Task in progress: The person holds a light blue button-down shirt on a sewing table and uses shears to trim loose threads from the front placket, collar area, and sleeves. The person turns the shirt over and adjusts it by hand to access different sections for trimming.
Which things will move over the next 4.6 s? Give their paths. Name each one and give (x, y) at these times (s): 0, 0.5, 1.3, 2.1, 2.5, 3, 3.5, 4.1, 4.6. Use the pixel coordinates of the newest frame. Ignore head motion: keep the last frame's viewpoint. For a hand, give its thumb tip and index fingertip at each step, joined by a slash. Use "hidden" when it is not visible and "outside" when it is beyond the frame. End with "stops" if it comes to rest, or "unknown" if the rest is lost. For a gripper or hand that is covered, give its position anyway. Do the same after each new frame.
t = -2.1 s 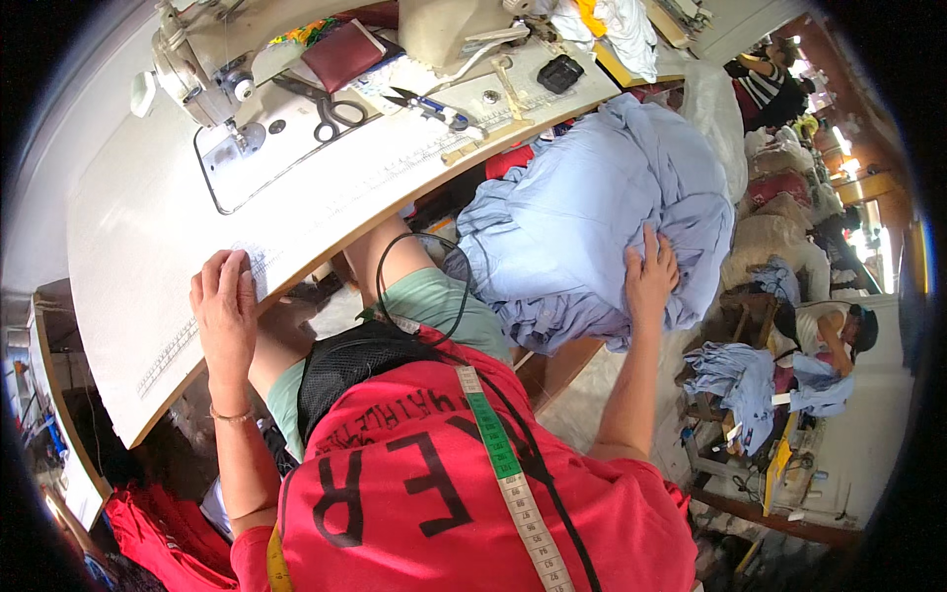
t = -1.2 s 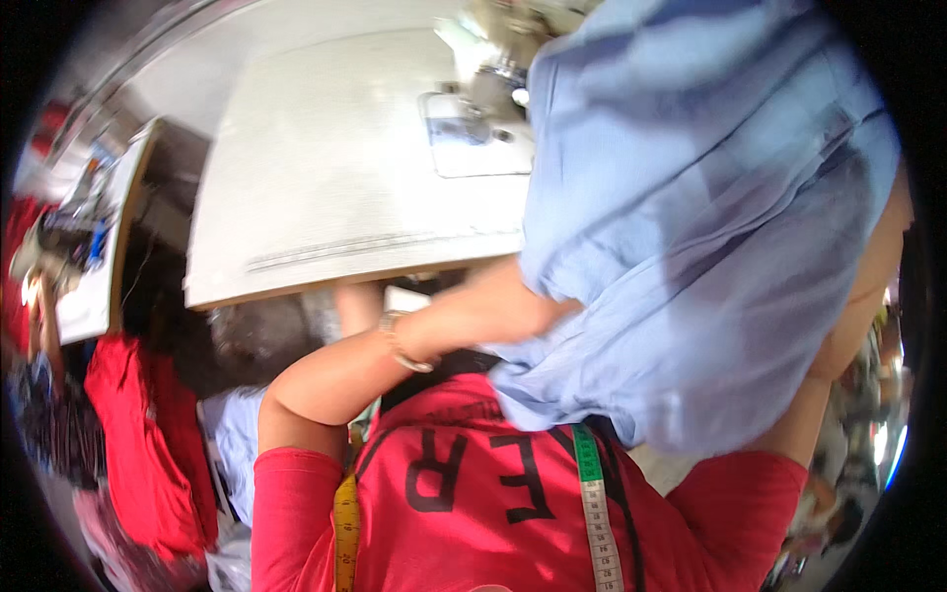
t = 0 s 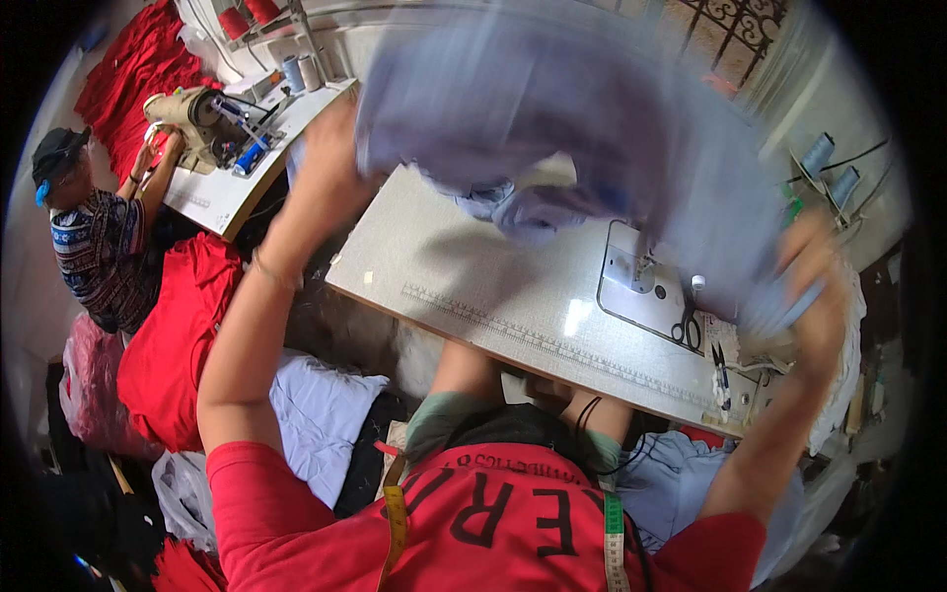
light blue button-down shirt: (570, 141) (496, 271) (478, 306) (508, 327) (509, 352) (513, 348) (538, 324) (529, 327) (528, 331)
navy hang tag: (388, 164) (385, 201) stops
small pale sticker: hidden hidden hidden (519, 273) (510, 287) (493, 312) (540, 268) (540, 287) (540, 287)
left hand: (365, 155)/(374, 114) (365, 308)/(378, 294) (335, 400)/(334, 387) (338, 341)/(332, 339) (423, 288)/(419, 254) (334, 289)/(322, 264) (434, 264)/(435, 234) (449, 267)/(431, 236) (497, 260)/(500, 242)
right hand: (776, 270)/(775, 254) (576, 331)/(567, 314) (611, 326)/(613, 290) (674, 326)/(676, 307) (619, 328)/(633, 291) (717, 370)/(725, 356) (699, 336)/(720, 313) (643, 350)/(664, 320) (620, 322)/(620, 300)

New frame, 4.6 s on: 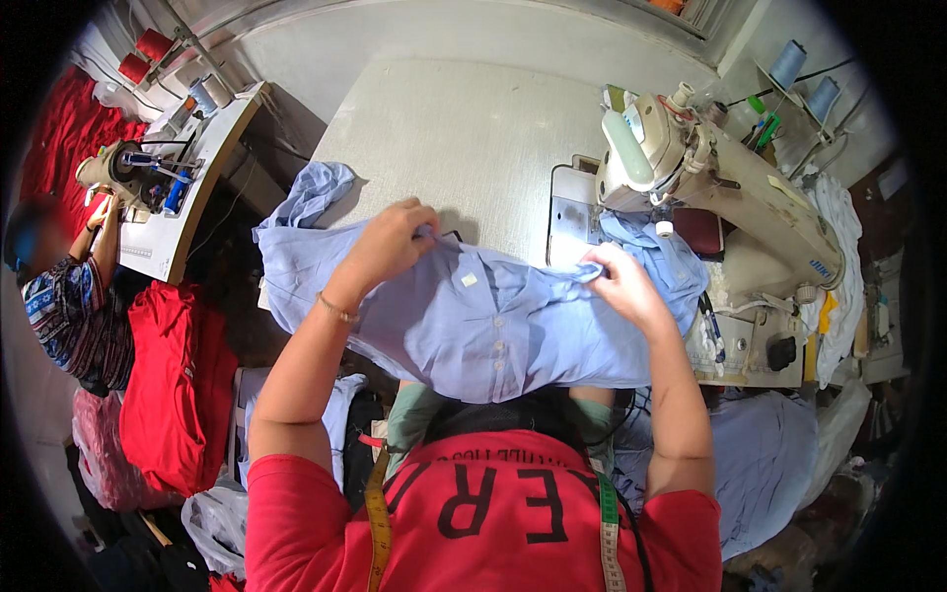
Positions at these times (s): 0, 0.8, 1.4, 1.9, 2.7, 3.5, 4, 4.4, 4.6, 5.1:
light blue button-down shirt: (481, 311) (480, 296) (479, 309) (469, 304) (457, 290) (447, 292) (448, 306) (455, 275) (459, 269) (451, 275)
navy hang tag: (448, 237) (498, 208) (492, 235) (478, 161) (507, 174) stops
left hand: (430, 241)/(430, 220) (502, 220)/(490, 198) (489, 243)/(480, 217) (460, 134)/(453, 113) (493, 378)/(498, 342) (486, 375)/(482, 349) (358, 302)/(341, 274) (405, 204)/(402, 177) (395, 220)/(393, 187) (296, 273)/(284, 278)
right hand: (587, 282)/(584, 256) (534, 274)/(534, 250) (538, 281)/(538, 263) (541, 287)/(539, 260) (520, 279)/(527, 269) (494, 268)/(496, 260) (503, 265)/(494, 260) (495, 299)/(500, 274) (489, 294)/(498, 271) (495, 270)/(502, 255)

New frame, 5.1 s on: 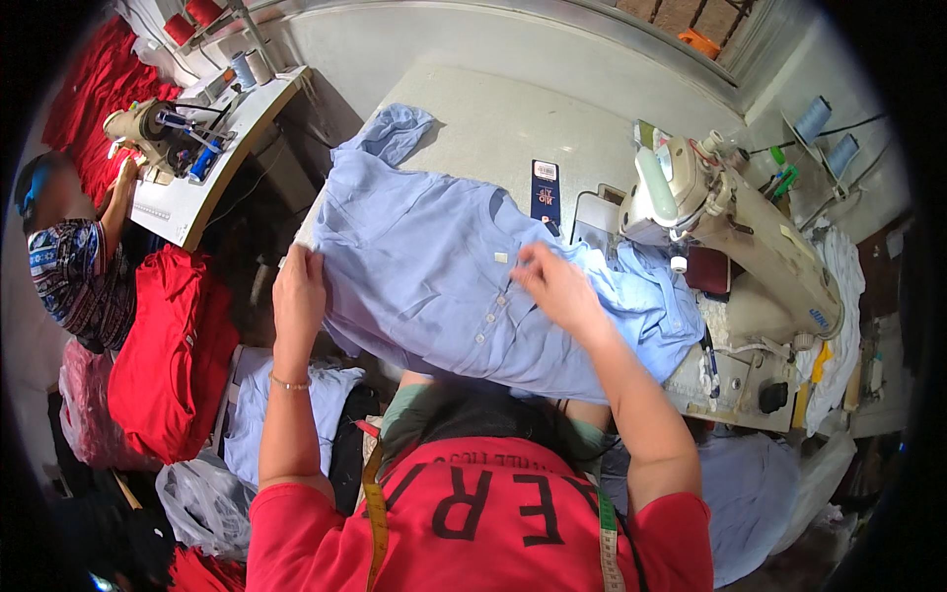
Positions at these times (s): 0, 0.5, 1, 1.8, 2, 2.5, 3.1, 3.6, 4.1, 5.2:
light blue button-down shirt: (473, 281) (479, 292) (504, 308) (495, 304) (495, 303) (482, 291) (470, 296) (482, 290) (460, 289) (447, 284)
small pale sticker: (500, 256) (500, 256) (519, 250) (514, 242) (517, 241) (447, 240) hidden hidden hidden hidden
left hand: (320, 256)/(308, 259) (394, 147)/(393, 140) (516, 261)/(509, 260) (509, 248)/(505, 246) (510, 250)/(504, 251) (446, 240)/(444, 239) (285, 266)/(293, 262) (381, 319)/(375, 308) (396, 316)/(385, 299) (403, 317)/(392, 297)
right hand: (516, 283)/(524, 270) (522, 234)/(529, 228) (526, 231)/(527, 220) (520, 235)/(522, 219) (521, 233)/(523, 217) (540, 226)/(540, 210) (542, 214)/(534, 207) (538, 255)/(541, 235) (551, 248)/(557, 236) (532, 227)/(527, 214)

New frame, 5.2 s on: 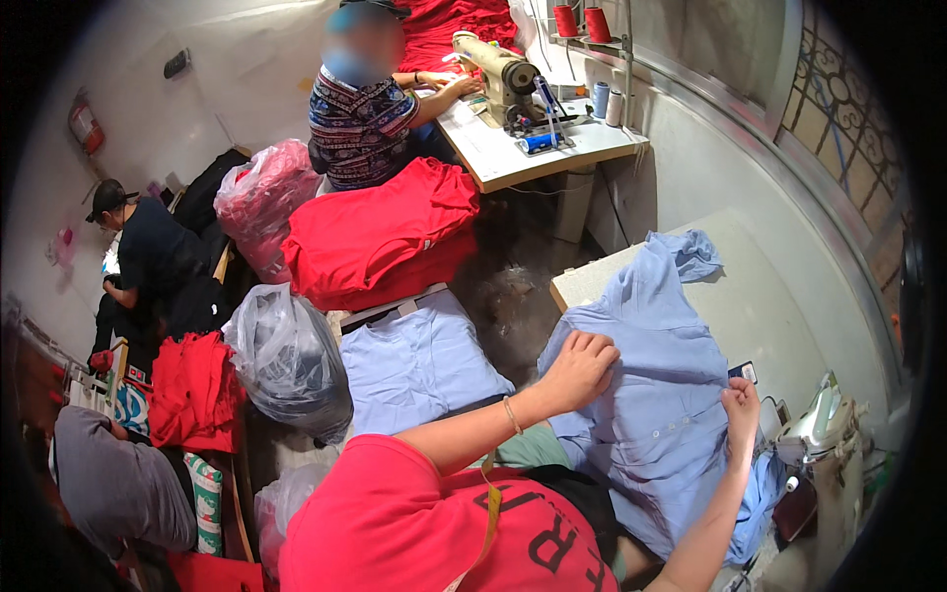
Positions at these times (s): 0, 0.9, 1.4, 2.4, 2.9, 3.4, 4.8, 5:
light blue button-down shirt: (651, 385) (678, 406) (674, 398) (660, 394) (661, 412) (668, 407) (662, 415) (660, 419)
left hand: (612, 380)/(620, 361) (627, 473)/(654, 455) (627, 471)/(652, 452) (634, 452)/(655, 432) (696, 378)/(705, 369) (720, 369)/(722, 366) (718, 377)/(723, 370) (711, 379)/(717, 360)
right hand: (723, 393)/(727, 382) (726, 387)/(720, 379) (715, 389)/(720, 378) (709, 400)/(718, 370) (707, 403)/(729, 366) (719, 391)/(746, 362) (710, 394)/(732, 363) (706, 392)/(727, 364)

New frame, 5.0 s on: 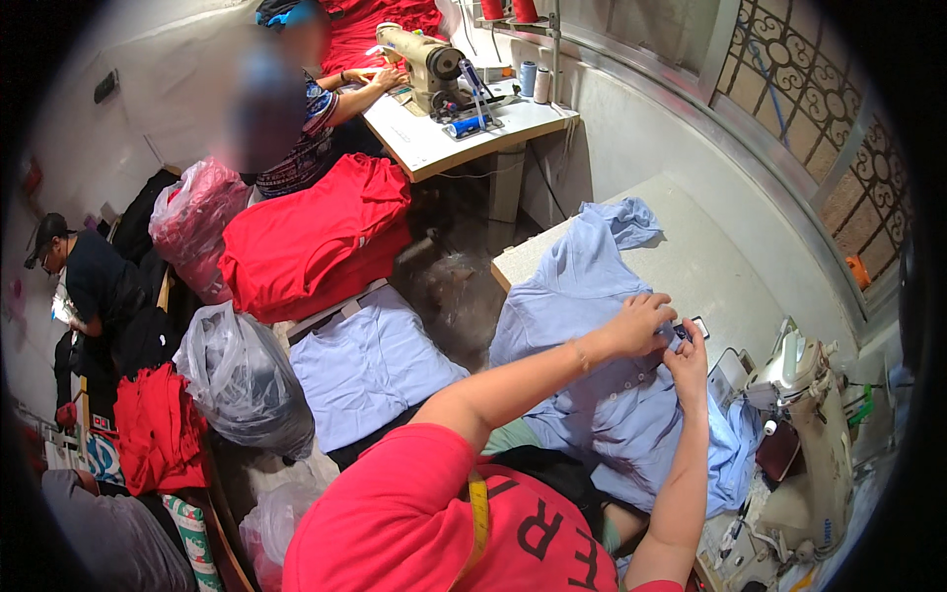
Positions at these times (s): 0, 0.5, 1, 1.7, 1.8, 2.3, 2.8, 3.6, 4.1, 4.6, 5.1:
light blue button-down shirt: (621, 385) (594, 340) (612, 346) (629, 333) (650, 304) (627, 289) (631, 293) (632, 291) (620, 283) (627, 285) (628, 286)
small thread snips: (732, 533) (732, 533) (732, 533) (732, 533) (732, 533) (732, 533) (739, 518) (717, 451) (697, 383) (683, 385) (683, 383)
left hand: (667, 339)/(671, 320) (636, 429)/(638, 381) (587, 387)/(609, 382) (662, 194)/(669, 194) (715, 117)/(721, 117) (671, 363)/(666, 371) (654, 396)/(663, 382) (674, 387)/(679, 358) (657, 365)/(662, 343) stops
right hand: (664, 352)/(681, 323) (643, 359)/(650, 334) (585, 419)/(581, 388) (585, 428)/(587, 401) (588, 403)/(594, 371) (697, 454)/(708, 436) (736, 525)/(748, 513) (713, 458)/(715, 446) (678, 400)/(686, 375) (673, 396)/(685, 383) (676, 397)/(686, 387)

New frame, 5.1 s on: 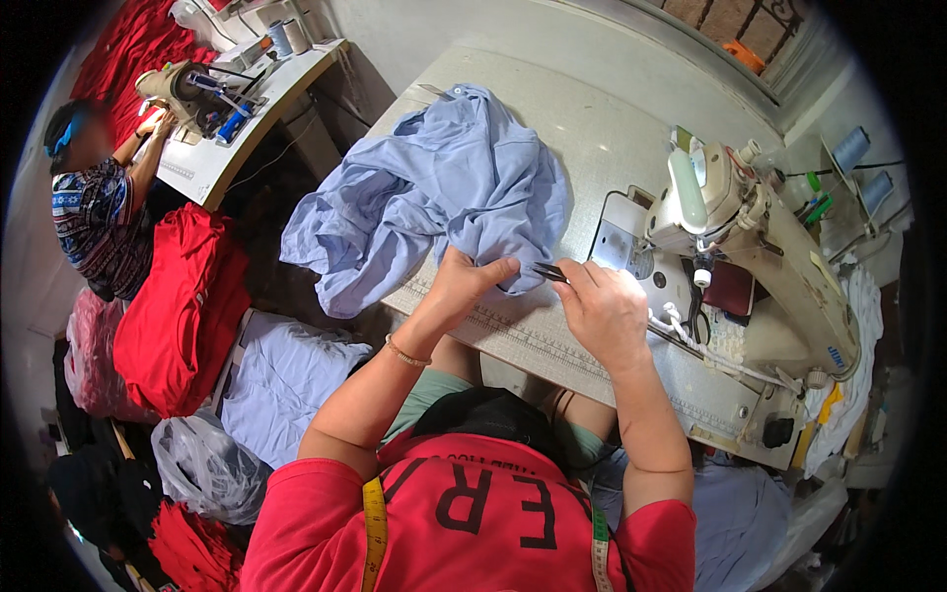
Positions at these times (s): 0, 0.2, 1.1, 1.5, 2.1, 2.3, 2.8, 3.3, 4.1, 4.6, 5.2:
small thread snips: (552, 272) (548, 272) (547, 280) (530, 280) (549, 283) (558, 279) (539, 288) (533, 282) (540, 291) (527, 286) (538, 289)
left hand: (518, 263)/(510, 237) (521, 265)/(513, 241) (521, 264)/(515, 242) (523, 265)/(519, 237) (518, 275)/(521, 243) (517, 273)/(515, 248) (516, 266)/(512, 260) (515, 266)/(502, 249) stops
right hand: (559, 286)/(565, 269) (558, 287)/(564, 270) (548, 286)/(556, 273) (547, 285)/(553, 273) (541, 277)/(554, 242) (542, 280)/(552, 247) (544, 284)/(554, 262) (547, 286)/(558, 270) (536, 288)/(546, 277) stops

